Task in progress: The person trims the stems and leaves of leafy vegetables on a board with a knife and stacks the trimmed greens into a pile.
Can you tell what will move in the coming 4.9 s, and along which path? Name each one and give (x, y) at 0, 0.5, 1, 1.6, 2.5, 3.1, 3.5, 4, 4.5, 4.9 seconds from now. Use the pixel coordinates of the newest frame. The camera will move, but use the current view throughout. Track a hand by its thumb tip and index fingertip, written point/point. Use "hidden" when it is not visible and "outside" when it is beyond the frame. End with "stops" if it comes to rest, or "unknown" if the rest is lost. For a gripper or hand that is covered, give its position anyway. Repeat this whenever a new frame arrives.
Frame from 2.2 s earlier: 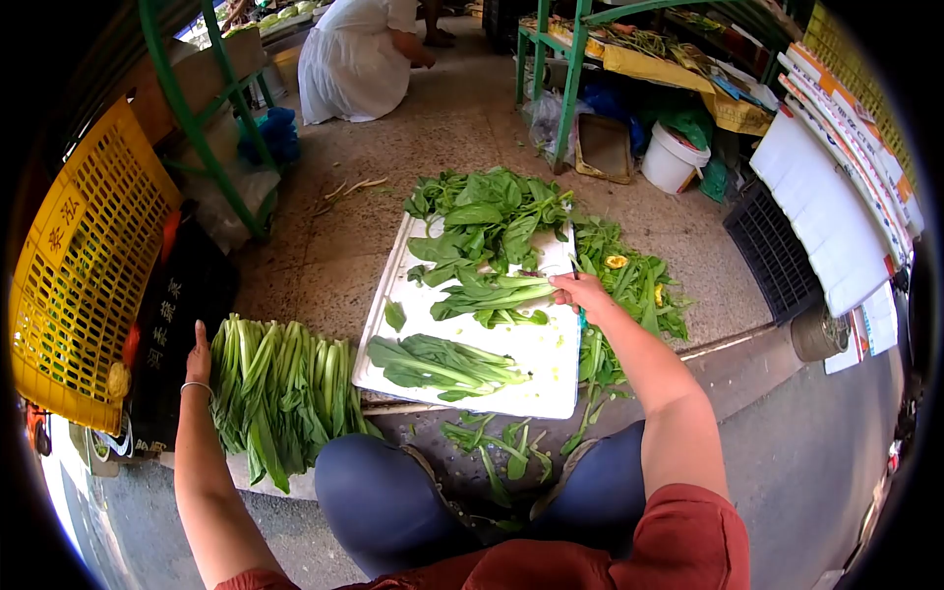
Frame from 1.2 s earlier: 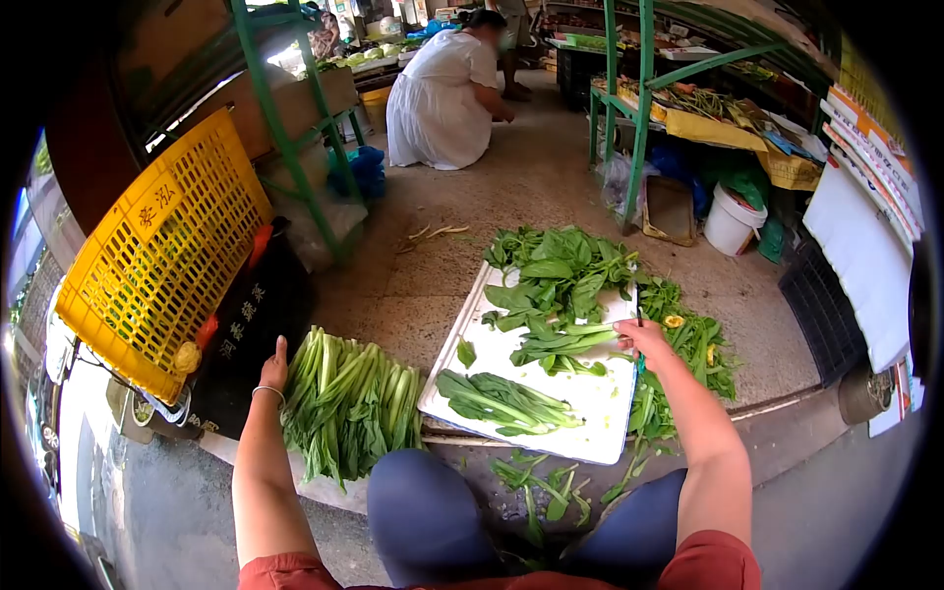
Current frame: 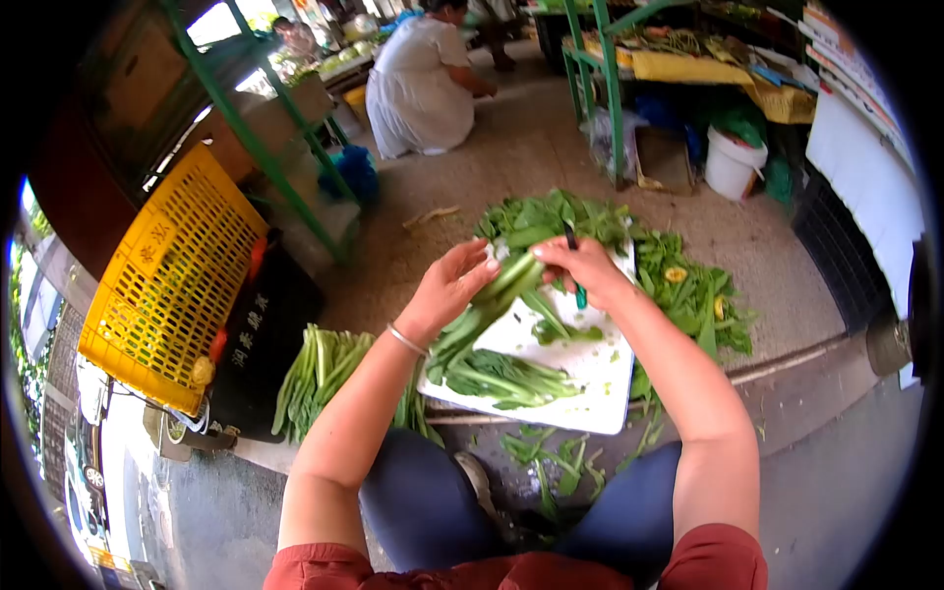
small green-handled knife: (575, 265) (585, 300) (573, 307) (585, 302) (545, 297) (597, 317) (559, 297) (554, 306) (561, 353) (557, 334)
bunch of long leafy greens: (479, 310) (502, 341) (487, 341) (466, 338) (475, 338) (468, 337) (481, 316) (473, 336) (459, 325) (476, 330)
slender leafy stalk: (543, 308) (543, 308) (543, 308) (542, 309) (500, 289) hidden hidden hidden hidden hidden
short leafy stalk: (566, 333) (566, 333) (566, 333) (566, 333) (566, 333) (555, 319) (521, 286) (504, 301) hidden hidden
left hand: (493, 266)/(486, 244) (525, 281)/(533, 290) (520, 287)/(525, 297) (484, 266)/(496, 274) (516, 287)/(512, 281) (503, 298)/(495, 300) (515, 299)/(499, 285) (509, 293)/(502, 292) (488, 284)/(477, 285) (500, 310)/(492, 298)
right hand: (538, 251)/(538, 257) (566, 255)/(551, 271) (544, 272)/(536, 282) (562, 309)/(576, 315) (519, 265)/(514, 281) (588, 331)/(594, 327) (528, 279)/(532, 287) (534, 273)/(520, 282) (556, 376)/(564, 368) (537, 290)/(539, 285)

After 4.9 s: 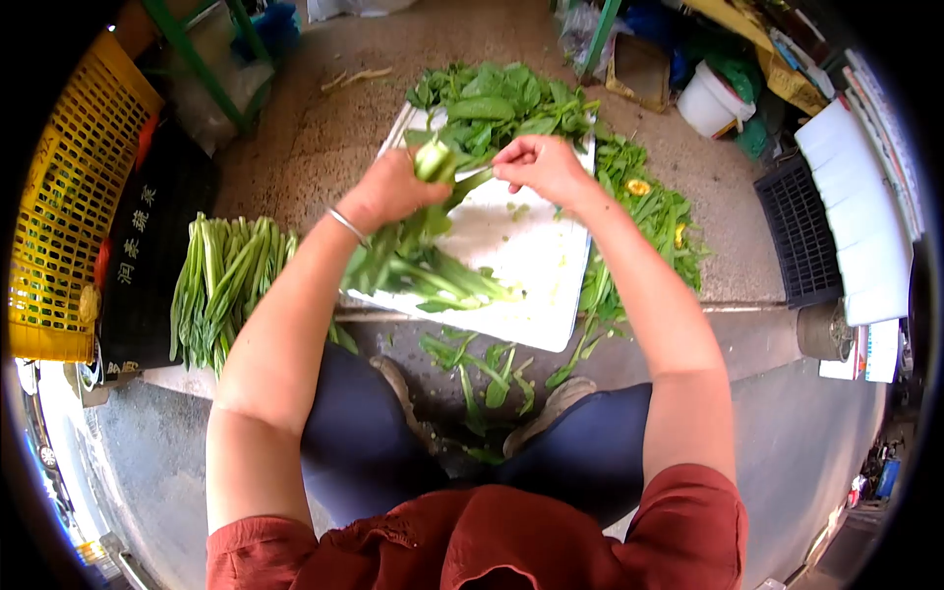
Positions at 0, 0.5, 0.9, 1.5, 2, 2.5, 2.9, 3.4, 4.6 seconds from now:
small green-handled knife: (509, 229) (519, 187) (530, 199) (522, 235) (527, 217) (535, 185) (545, 191) (492, 270) (530, 200)
bunch of long leafy greens: (407, 214) (424, 216) (412, 218) (386, 206) (426, 212) (427, 219) (425, 224) (396, 217) (422, 230)
handful of pale-stemmed greens: (445, 280) (445, 280) (445, 280) (453, 263) (442, 200) (444, 204) (440, 214) hidden hidden
left hand: (444, 191)/(432, 174) (471, 169)/(464, 156) (453, 160)/(454, 147) (418, 140)/(403, 116) (484, 180)/(465, 144) (480, 180)/(471, 157) (480, 188)/(478, 162) (436, 156)/(419, 140) (477, 213)/(471, 191)
right hand: (497, 172)/(498, 165) (492, 133)/(473, 134) (501, 155)/(488, 164) (513, 260)/(521, 253) (490, 137)/(491, 148) (507, 131)/(481, 135) (513, 139)/(485, 141) (478, 292)/(489, 262) (480, 151)/(489, 169)

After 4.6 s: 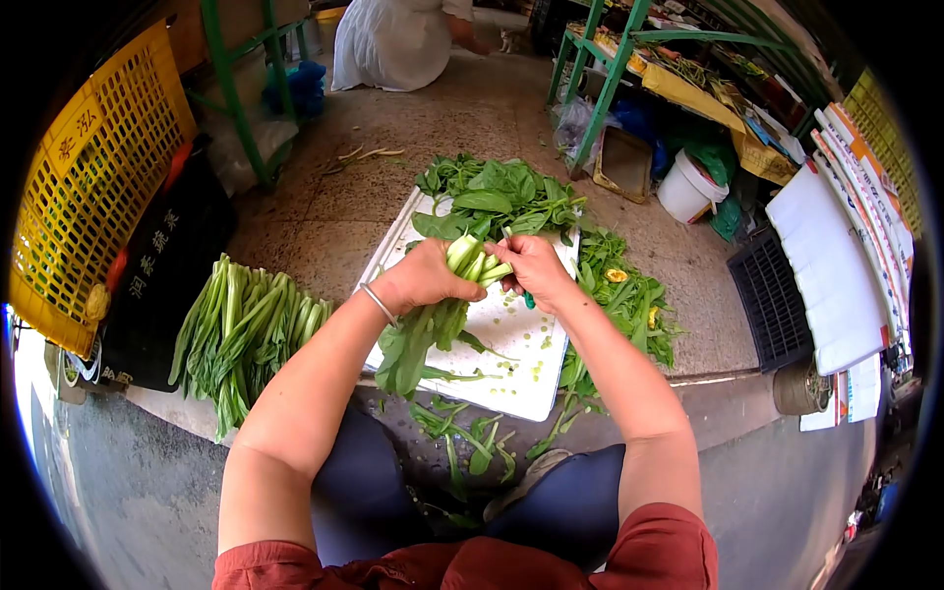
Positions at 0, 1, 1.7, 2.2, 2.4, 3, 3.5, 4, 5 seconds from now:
small green-handled knife: (524, 288) (511, 286) (519, 296) (479, 330) (480, 327) (539, 284) (521, 320) stops
bunch of long leafy greens: (434, 307) (429, 314) (427, 314) (424, 305) (419, 303) (411, 303) (445, 297) (467, 295) (486, 295)
left hand: (482, 296)/(477, 277) (467, 275)/(476, 257) (467, 276)/(480, 258) (459, 268)/(469, 252) (450, 262)/(457, 250) (443, 259)/(450, 248) (475, 249)/(471, 233) (494, 250)/(460, 182) (514, 266)/(469, 195)
right hand: (487, 245)/(492, 260) (498, 238)/(490, 258) (496, 253)/(481, 261) (473, 341)/(480, 324) (475, 336)/(480, 329) (537, 296)/(549, 279) (468, 203)/(444, 223) (465, 209)/(458, 205) (471, 228)/(477, 214)

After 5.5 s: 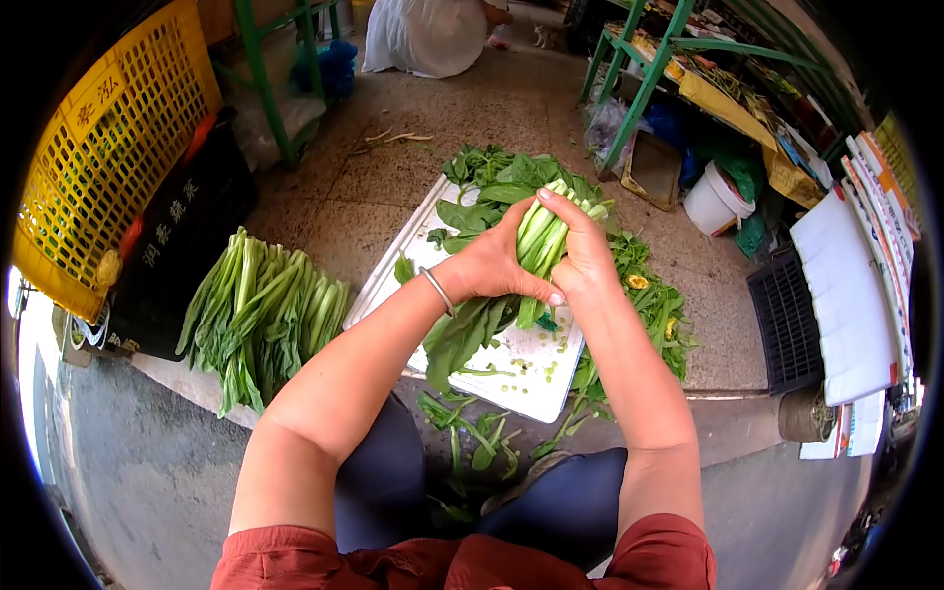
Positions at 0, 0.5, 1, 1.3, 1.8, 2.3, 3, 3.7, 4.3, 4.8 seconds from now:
bunch of long leafy greens: (504, 285) (502, 281) (501, 305) (498, 309) (494, 312) (330, 246) (246, 307) (259, 309) (258, 312) (249, 312)
left hand: (557, 303)/(536, 202) (542, 275)/(543, 222) (565, 289)/(563, 263) (555, 293)/(554, 271) (539, 295)/(545, 272) (373, 229)/(372, 196) (268, 285)/(244, 246) (271, 296)/(231, 251) (271, 298)/(231, 251) (266, 295)/(223, 241)
right hand: (545, 193)/(543, 197) (626, 165)/(573, 162) (577, 187)/(535, 199) (566, 195)/(530, 204) (563, 196)/(526, 201) (550, 196)/(511, 217) (537, 293)/(541, 296) (534, 316)/(545, 313) (534, 327)/(545, 317) unknown

